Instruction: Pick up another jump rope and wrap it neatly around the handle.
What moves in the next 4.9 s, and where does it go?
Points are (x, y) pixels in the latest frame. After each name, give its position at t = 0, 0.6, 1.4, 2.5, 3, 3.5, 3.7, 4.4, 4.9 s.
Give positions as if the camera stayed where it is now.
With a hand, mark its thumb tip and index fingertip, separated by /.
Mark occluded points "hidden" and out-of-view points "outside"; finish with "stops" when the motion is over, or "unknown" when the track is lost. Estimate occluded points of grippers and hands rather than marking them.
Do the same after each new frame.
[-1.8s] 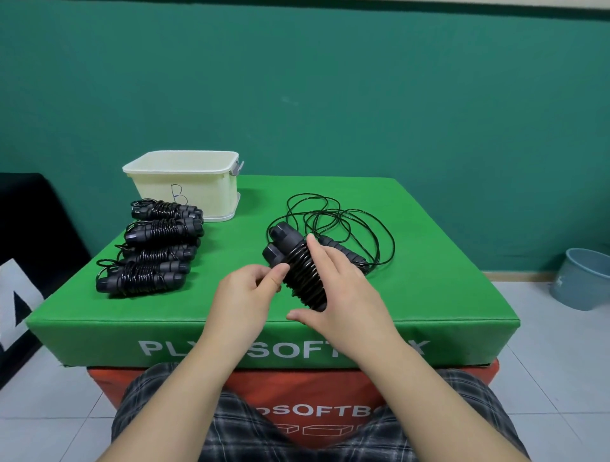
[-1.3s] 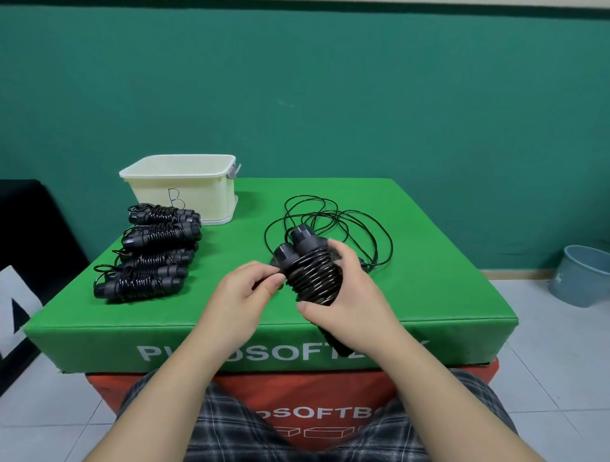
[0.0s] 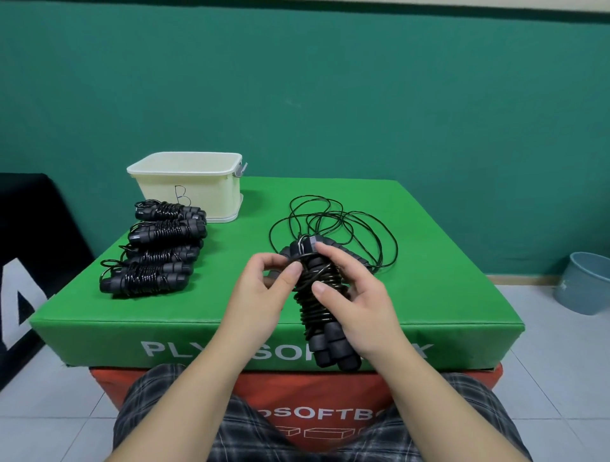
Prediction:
black wrapped jump rope: (317, 300) (304, 313) (297, 320) (304, 319) (307, 323) (311, 321) (310, 314) (294, 324) (286, 327)
left hand: (299, 263)/(292, 261) (299, 273)/(293, 270) (319, 297)/(300, 267) (312, 285)/(290, 246) (307, 292)/(283, 262) (308, 288)/(289, 260) (314, 284)/(295, 256) (302, 300)/(296, 286) (292, 291)/(288, 303)
right hand: (314, 288)/(311, 247) (309, 290)/(301, 253) (309, 274)/(309, 248) (316, 281)/(323, 240) (323, 279)/(324, 244) (341, 265)/(339, 233) (336, 265)/(333, 238) (312, 297)/(310, 283) (307, 297)/(303, 290)

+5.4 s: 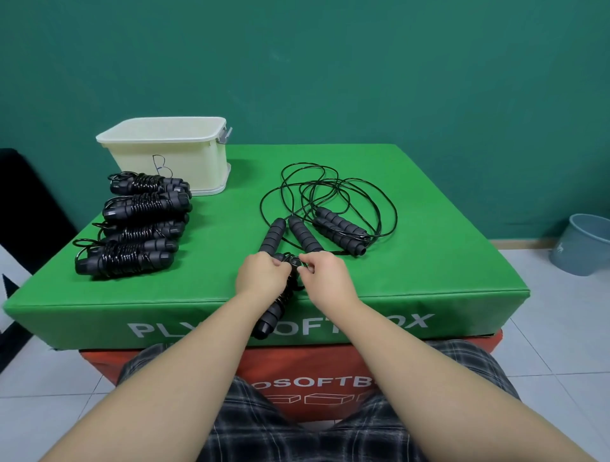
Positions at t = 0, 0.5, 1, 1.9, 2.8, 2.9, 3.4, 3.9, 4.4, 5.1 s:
black wrapped jump rope: (281, 295) (285, 266) (283, 267) (282, 297) (282, 298) (282, 298) (277, 289) (269, 286) (262, 267) (265, 272)
left hand: (282, 266)/(284, 277) (272, 264)/(267, 264) (277, 264)/(272, 265) (281, 265)/(279, 254) (279, 269)/(272, 273) (278, 268)/(270, 273) (267, 265)/(261, 271) (262, 266)/(260, 283) (266, 271)/(252, 290) (248, 274)/(246, 296)
right hand: (300, 265)/(300, 253) (293, 266)/(300, 278) (294, 269)/(299, 281) (299, 268)/(292, 263) (302, 276)/(297, 277) (299, 273)/(297, 274) (261, 304)/(278, 265) (261, 295)/(276, 253) (266, 285)/(277, 245) (254, 291)/(279, 260)

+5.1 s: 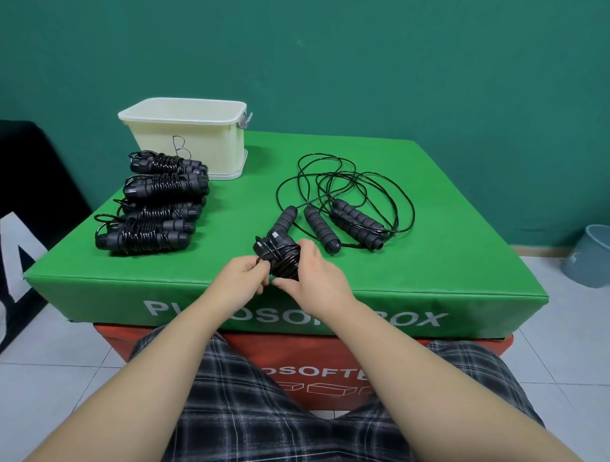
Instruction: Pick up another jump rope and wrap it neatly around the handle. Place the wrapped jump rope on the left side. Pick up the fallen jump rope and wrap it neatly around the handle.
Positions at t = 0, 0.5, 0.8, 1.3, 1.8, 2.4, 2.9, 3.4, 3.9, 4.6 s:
black wrapped jump rope: (285, 259) (288, 251) (289, 241) (257, 230) (235, 217) (226, 192) stops
left hand: (266, 261)/(264, 281) (286, 255)/(271, 279) (259, 243)/(263, 267) (242, 236)/(241, 233) (223, 236)/(219, 218) (211, 238)/(217, 221) (209, 237)/(216, 223) (142, 253)/(145, 240) outside outside
right hand: (272, 278)/(297, 248) (281, 270)/(303, 240) (274, 262)/(305, 232) (241, 235)/(260, 228) (232, 219)/(245, 209) (230, 199)/(235, 192) (219, 195)/(233, 196) (163, 213)/(163, 204) outside outside

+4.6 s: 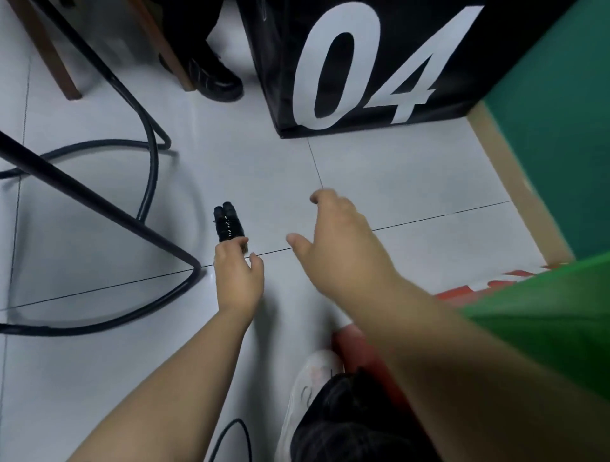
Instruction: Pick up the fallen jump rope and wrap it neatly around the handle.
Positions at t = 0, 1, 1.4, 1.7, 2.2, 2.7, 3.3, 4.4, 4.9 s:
black wrapped jump rope: (229, 226) (229, 226) (226, 228) (233, 225) (275, 255) (329, 236) hidden hidden hidden
left hand: (250, 254)/(247, 242) (243, 265)/(241, 245) (244, 259)/(237, 232) (248, 257)/(245, 240) (259, 281)/(268, 279) (290, 286)/(279, 294) unknown
right hand: (288, 228)/(309, 195) (290, 307)/(301, 285) (290, 309)/(301, 287) (290, 306)/(300, 284) (298, 308)/(310, 286) (330, 256)/(393, 195) unknown

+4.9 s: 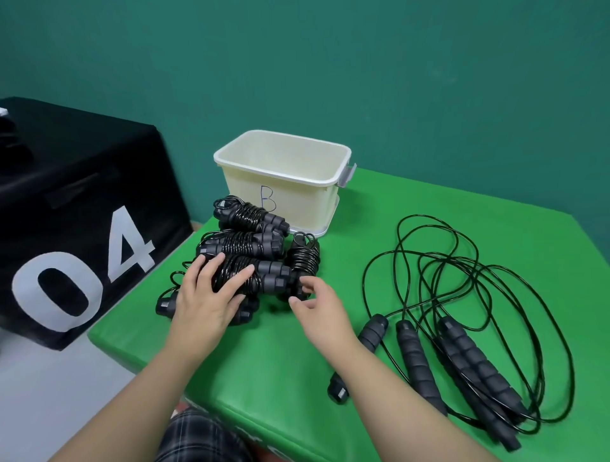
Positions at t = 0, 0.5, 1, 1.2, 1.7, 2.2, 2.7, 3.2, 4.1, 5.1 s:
black jump rope with foam handles: (402, 360) (402, 360) (402, 360) (402, 360) (413, 371) (374, 369) (413, 299) (408, 349) (415, 341) outside
left hand: (243, 288)/(247, 270) (253, 306)/(253, 281) (317, 331)/(314, 290) (373, 347)/(362, 307) (438, 353)/(392, 323) (409, 344)/(396, 313) (430, 275)/(456, 224) (437, 316)/(476, 232) (443, 318)/(458, 259) outside/(491, 450)
right hand: (290, 295)/(298, 275) (313, 301)/(317, 282) (381, 336)/(379, 313) (416, 352)/(421, 329) (442, 356)/(457, 326) (456, 350)/(456, 335) (482, 316)/(487, 295) (479, 403)/(487, 377) (523, 343)/(513, 329) outside/(434, 424)

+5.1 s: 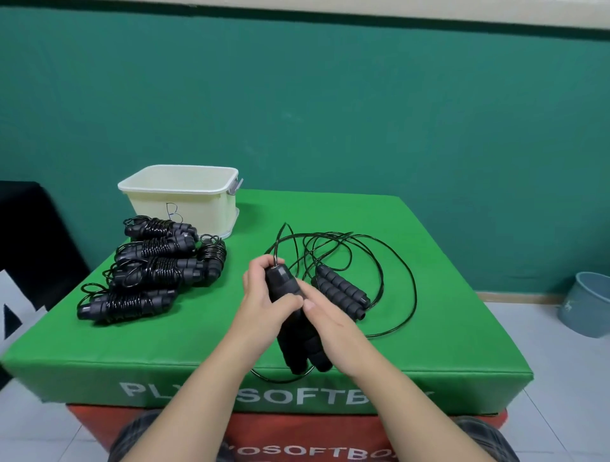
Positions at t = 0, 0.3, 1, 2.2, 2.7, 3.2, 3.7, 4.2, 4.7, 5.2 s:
black jump rope with foam handles: (296, 324) (287, 334) (284, 342) (334, 344) (345, 336) (359, 306) (355, 303) (354, 303) (306, 349) (291, 366)
left hand: (309, 300)/(291, 261) (284, 301)/(274, 291) (265, 306)/(269, 298) (306, 352)/(289, 311) (299, 327)/(284, 308) (297, 338)/(310, 286) (318, 359)/(336, 309) (301, 354)/(315, 332) (250, 316)/(252, 313) (277, 305)/(229, 331)
right hand: (300, 302)/(280, 278) (269, 361)/(284, 299) (279, 386)/(294, 336) (354, 369)/(350, 330) (358, 374)/(356, 345) (337, 332)/(342, 318) (336, 315)/(324, 313) (339, 340)/(345, 336) (325, 373)/(320, 331) (321, 363)/(318, 331)

